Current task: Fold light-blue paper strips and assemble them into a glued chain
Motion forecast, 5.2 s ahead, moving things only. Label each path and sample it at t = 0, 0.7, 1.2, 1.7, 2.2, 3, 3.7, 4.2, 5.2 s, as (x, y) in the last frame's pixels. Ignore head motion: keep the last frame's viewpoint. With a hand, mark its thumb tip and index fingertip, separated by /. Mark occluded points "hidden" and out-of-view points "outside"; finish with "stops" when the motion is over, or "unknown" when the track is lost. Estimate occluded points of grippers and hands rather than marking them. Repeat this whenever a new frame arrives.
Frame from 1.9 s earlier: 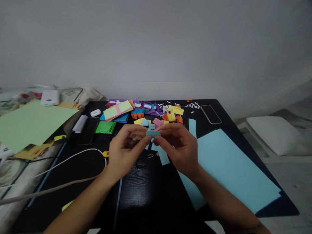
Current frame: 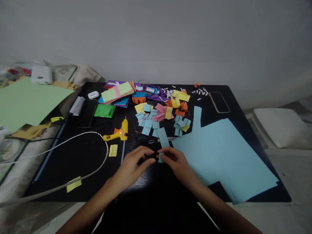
small folded light-blue paper piece: (160, 158) (160, 134) (161, 136) (160, 137) (159, 138) (162, 136) (154, 143) (151, 151) (151, 148)
yellow hot glue gun: (120, 133) (120, 128) (143, 148) (141, 145) (146, 148) (128, 147) (117, 138) stops
left hand: (153, 159)/(154, 155) (116, 134)/(117, 127) (142, 151)/(144, 149) (142, 149)/(140, 151) (145, 152)/(146, 151) (130, 149)/(131, 147) (113, 143)/(115, 134) (147, 150)/(149, 153) (151, 155)/(152, 146)
right hand: (158, 155)/(157, 154) (161, 137)/(161, 132) (161, 136)/(161, 134) (161, 137)/(158, 134) (160, 139)/(157, 133) (161, 139)/(163, 137) (156, 145)/(158, 140) (150, 152)/(153, 147) (150, 153)/(150, 144)

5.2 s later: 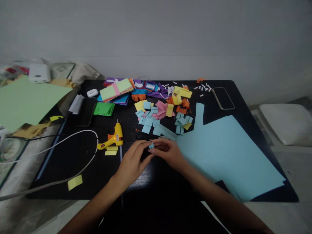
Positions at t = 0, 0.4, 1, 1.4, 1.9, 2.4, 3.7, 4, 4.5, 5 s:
small folded light-blue paper piece: (152, 147) (153, 146) (157, 141) (158, 138) (157, 137) (159, 135) (159, 137) (158, 136) (157, 138) (152, 144)
yellow hot glue gun: (115, 137) (115, 137) (117, 136) (112, 132) (126, 137) (141, 147) (144, 149) (118, 134) stops
left hand: (151, 154)/(153, 144) (144, 152)/(147, 142) (112, 143)/(109, 132) (108, 141)/(108, 133) (127, 143)/(125, 137) (141, 151)/(140, 154) (143, 154)/(145, 152) (118, 142)/(117, 137) (114, 141)/(116, 131) (153, 143)/(151, 148)
right hand: (150, 152)/(150, 142) (153, 147)/(155, 143) (156, 142)/(162, 141) (158, 142)/(159, 137) (158, 140)/(159, 136) (160, 138)/(161, 134) (159, 140)/(159, 136) (160, 140)/(161, 138) (159, 140)/(160, 138) (154, 146)/(156, 144)

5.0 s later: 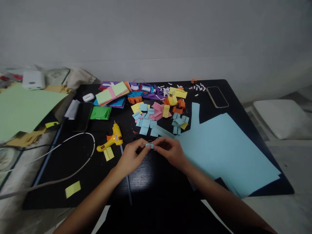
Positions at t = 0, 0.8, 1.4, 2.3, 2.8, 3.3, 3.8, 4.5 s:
small folded light-blue paper piece: (150, 146) (151, 147) (151, 147) (150, 145) (151, 144) (153, 145) (153, 146) (162, 137)
left hand: (151, 145)/(149, 150) (150, 147)/(151, 150) (150, 147)/(152, 148) (148, 144)/(149, 146) (149, 145)/(148, 139) (151, 146)/(151, 149) (149, 148)/(151, 150) (140, 140)/(143, 138)
right hand: (152, 147)/(153, 146) (152, 147)/(152, 148) (152, 146)/(153, 149) (152, 145)/(152, 148) (152, 147)/(151, 142) (151, 148)/(153, 142) (151, 149)/(152, 146) (169, 136)/(170, 137)

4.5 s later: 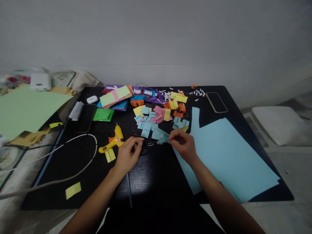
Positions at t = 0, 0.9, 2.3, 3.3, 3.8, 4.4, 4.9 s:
small folded light-blue paper piece: (163, 140) (154, 168) hidden (152, 168) stops
light-blue paper strip: (164, 133) (164, 133) (164, 133) (165, 135) (153, 150) (152, 152) (154, 149)
left hand: (141, 142)/(144, 140) (156, 164)/(157, 165) (159, 166)/(156, 168) (160, 162)/(161, 162) (150, 147)/(149, 148) (151, 148)/(150, 151) (151, 151)/(154, 152)
right hand: (170, 139)/(171, 140) (155, 161)/(156, 160) (161, 163)/(160, 160) (167, 136)/(163, 131) (151, 152)/(153, 148) (154, 150)/(154, 148) (155, 149)/(156, 149)

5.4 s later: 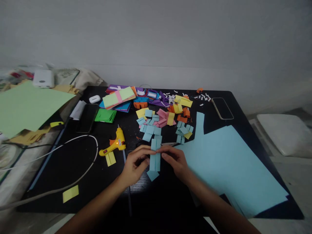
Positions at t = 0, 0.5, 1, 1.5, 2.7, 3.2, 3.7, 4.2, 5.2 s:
left hand: (150, 157)/(157, 154) (154, 156)/(154, 151) (151, 153)/(148, 145) (150, 149)/(148, 152) (151, 155)/(153, 159) (155, 157)/(155, 160) (153, 155)/(150, 155) (151, 153)/(153, 148) (153, 155)/(153, 153)
right hand: (159, 153)/(157, 153) (154, 155)/(159, 149) (154, 154)/(155, 156) (152, 160)/(156, 158) (157, 158)/(155, 160) (163, 155)/(156, 152) (154, 156)/(154, 153) (156, 154)/(154, 150) (156, 154)/(155, 153)

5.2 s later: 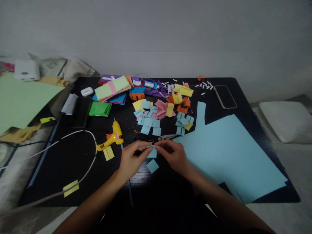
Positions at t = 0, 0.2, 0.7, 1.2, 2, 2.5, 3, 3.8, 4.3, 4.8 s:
light-blue paper strip: (152, 151) (151, 151) (152, 151) (152, 152) (148, 149) (149, 148) (152, 147) stops
left hand: (152, 147)/(151, 145) (152, 148)/(151, 146) (151, 148)/(151, 146) (151, 148)/(150, 145) (144, 143)/(145, 146) (145, 144)/(146, 147) (146, 145)/(146, 147) (146, 142)/(145, 145) (147, 144)/(147, 147) (146, 144)/(145, 148)
right hand: (155, 147)/(154, 146) (154, 149)/(154, 145) (154, 148)/(154, 145) (154, 149)/(155, 142) (153, 152)/(155, 151) (152, 152)/(155, 151) (157, 144)/(162, 139) (154, 146)/(159, 139) (156, 144)/(158, 149) (156, 144)/(158, 147)

